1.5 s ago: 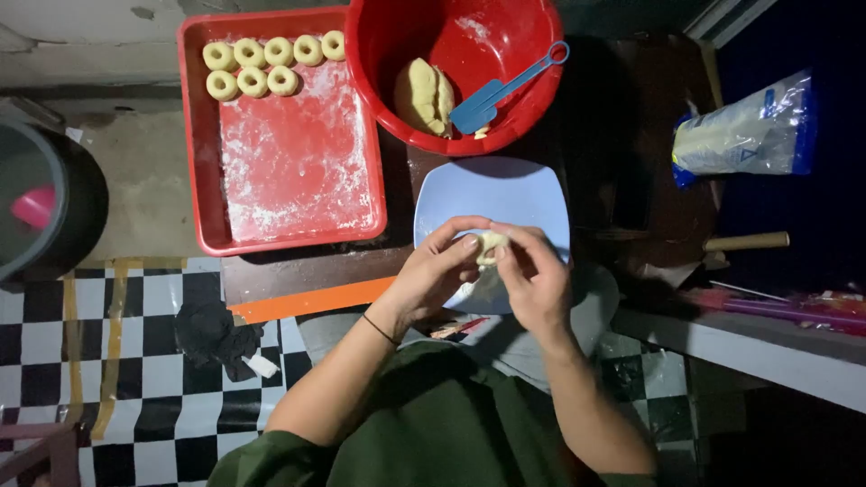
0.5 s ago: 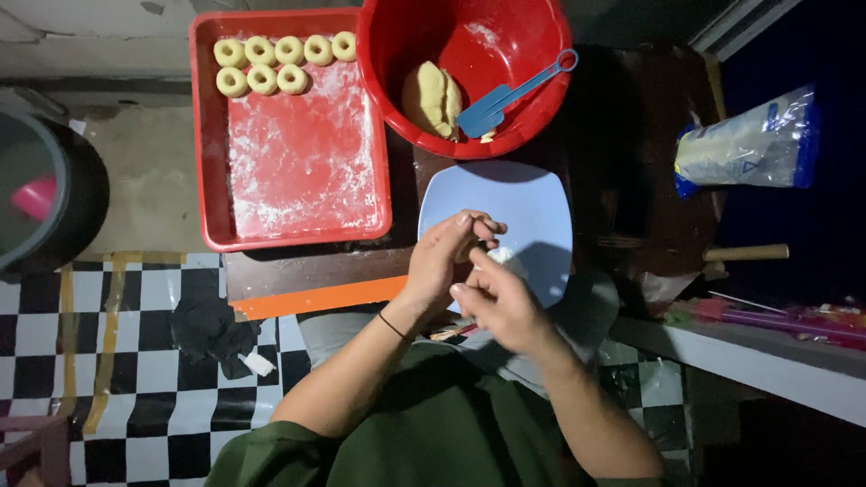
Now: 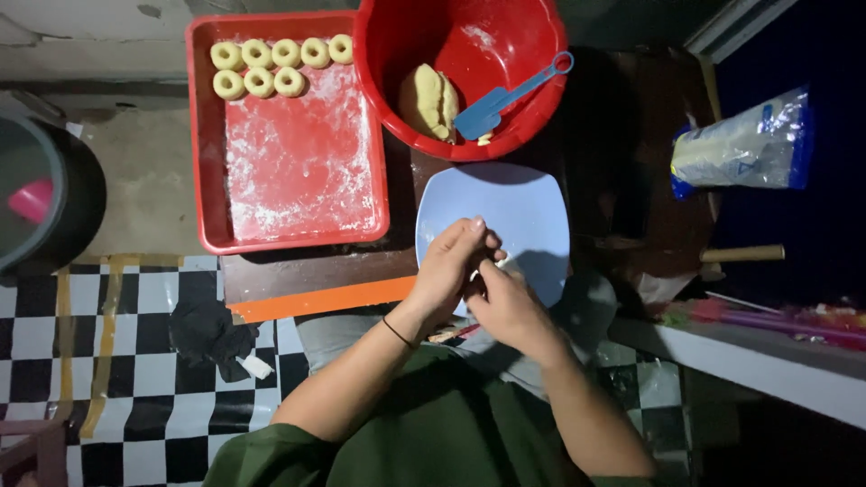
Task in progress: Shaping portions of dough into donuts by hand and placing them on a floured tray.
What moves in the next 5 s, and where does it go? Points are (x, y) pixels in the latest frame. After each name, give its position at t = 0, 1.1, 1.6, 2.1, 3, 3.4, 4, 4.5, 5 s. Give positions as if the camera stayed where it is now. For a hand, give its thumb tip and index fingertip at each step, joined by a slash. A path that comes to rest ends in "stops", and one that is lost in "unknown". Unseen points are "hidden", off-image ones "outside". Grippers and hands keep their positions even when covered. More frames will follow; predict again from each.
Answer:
pale yellow dough ring: hidden (487, 249) (496, 247) (471, 254) (469, 259) (475, 253) (485, 244) (480, 250) (479, 255)
left hand: (478, 221)/(491, 241) (482, 252)/(483, 232) (474, 242)/(488, 221) (457, 217)/(490, 225) (463, 214)/(508, 241) (469, 228)/(488, 223) (478, 236)/(489, 209) (487, 256)/(479, 230) (467, 260)/(473, 229)
right hand: (473, 295)/(479, 289) (500, 254)/(495, 241) (495, 256)/(507, 231) (458, 280)/(467, 256) (464, 281)/(462, 267) (471, 284)/(464, 260) (484, 257)/(505, 234) (492, 256)/(488, 236) (498, 256)/(493, 239)

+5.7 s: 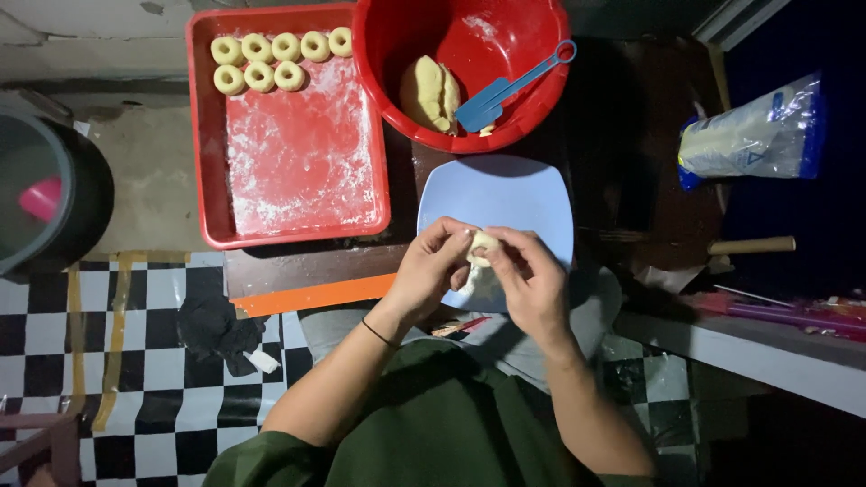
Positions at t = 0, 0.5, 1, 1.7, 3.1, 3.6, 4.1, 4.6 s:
pale yellow dough ring: (482, 249) (484, 250) (479, 249) (486, 253) hidden hidden (450, 232) (457, 238)
left hand: (467, 232)/(476, 234) (469, 235)/(484, 227) (461, 230)/(477, 221) (466, 234)/(485, 227) (450, 209)/(472, 230) (470, 217)/(483, 227) (425, 191)/(466, 210) (472, 222)/(492, 229)
right hand: (493, 250)/(491, 232) (499, 252)/(495, 232) (493, 253)/(486, 234) (500, 249)/(493, 231) (464, 290)/(455, 251) (455, 300)/(454, 278) (492, 272)/(491, 272) (461, 291)/(456, 277)

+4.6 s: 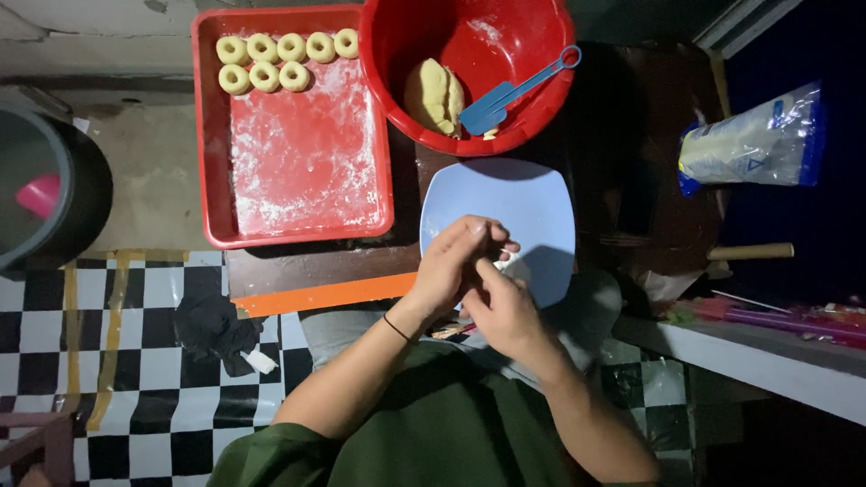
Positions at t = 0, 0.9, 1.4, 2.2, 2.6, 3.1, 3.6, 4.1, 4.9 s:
pale yellow dough ring: (460, 240) (471, 251) (470, 257) (468, 247) (459, 253) (485, 248) (482, 251) (480, 248) (487, 253)
left hand: (476, 225)/(496, 232) (465, 218)/(480, 233) (467, 219)/(484, 239) (456, 208)/(488, 225) (443, 207)/(469, 234) (491, 256)/(490, 230) (487, 258)/(484, 234) (485, 253)/(481, 230) (469, 240)/(485, 233)
right hand: (464, 293)/(459, 279) (475, 286)/(466, 257) (469, 281)/(461, 263) (475, 288)/(466, 253) (460, 293)/(460, 256) (495, 258)/(493, 240) (494, 256)/(489, 238) (492, 255)/(492, 231) (507, 255)/(498, 233)

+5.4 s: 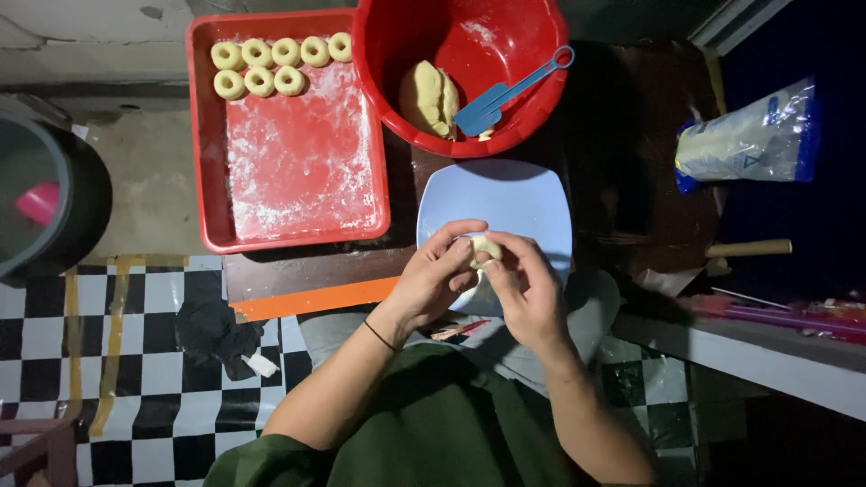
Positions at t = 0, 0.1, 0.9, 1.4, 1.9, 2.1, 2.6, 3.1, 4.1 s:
pale yellow dough ring: (483, 252) (481, 251) (485, 257) (481, 255) (459, 250) (455, 250) (459, 263) (468, 252) (485, 202)
left hand: (465, 242)/(481, 222) (462, 242)/(478, 222) (467, 242)/(485, 229) (460, 239)/(481, 224) (440, 215)/(483, 218) (441, 213)/(471, 230) (447, 214)/(466, 250) (464, 217)/(485, 237) (425, 252)/(413, 229)
right hand: (490, 262)/(491, 234) (493, 260)/(486, 233) (497, 262)/(494, 240) (495, 262)/(494, 238) (457, 273)/(458, 251) (474, 270)/(469, 261) (458, 283)/(457, 264) (462, 286)/(463, 255) (506, 233)/(489, 207)

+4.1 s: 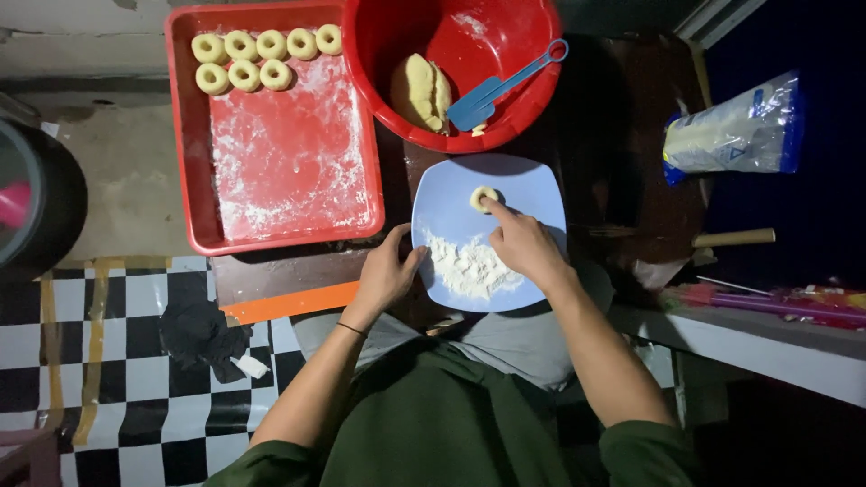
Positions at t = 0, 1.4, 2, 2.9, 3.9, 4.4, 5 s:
right hand: (504, 230)/(487, 203) (493, 210)/(491, 196) (476, 214)/(485, 198) (476, 217)/(489, 210) (472, 211)/(488, 201) stops

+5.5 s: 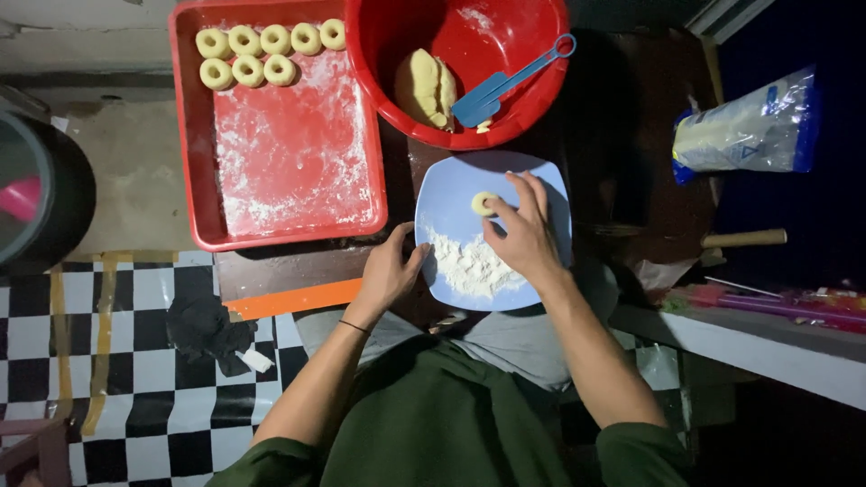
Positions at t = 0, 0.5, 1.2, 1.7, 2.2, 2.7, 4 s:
left hand: (427, 248)/(415, 227) (427, 247)/(416, 227) (428, 248)/(416, 228) (428, 247)/(417, 226) (465, 226)/(477, 196) (466, 222)/(475, 197) (475, 196)/(481, 195)

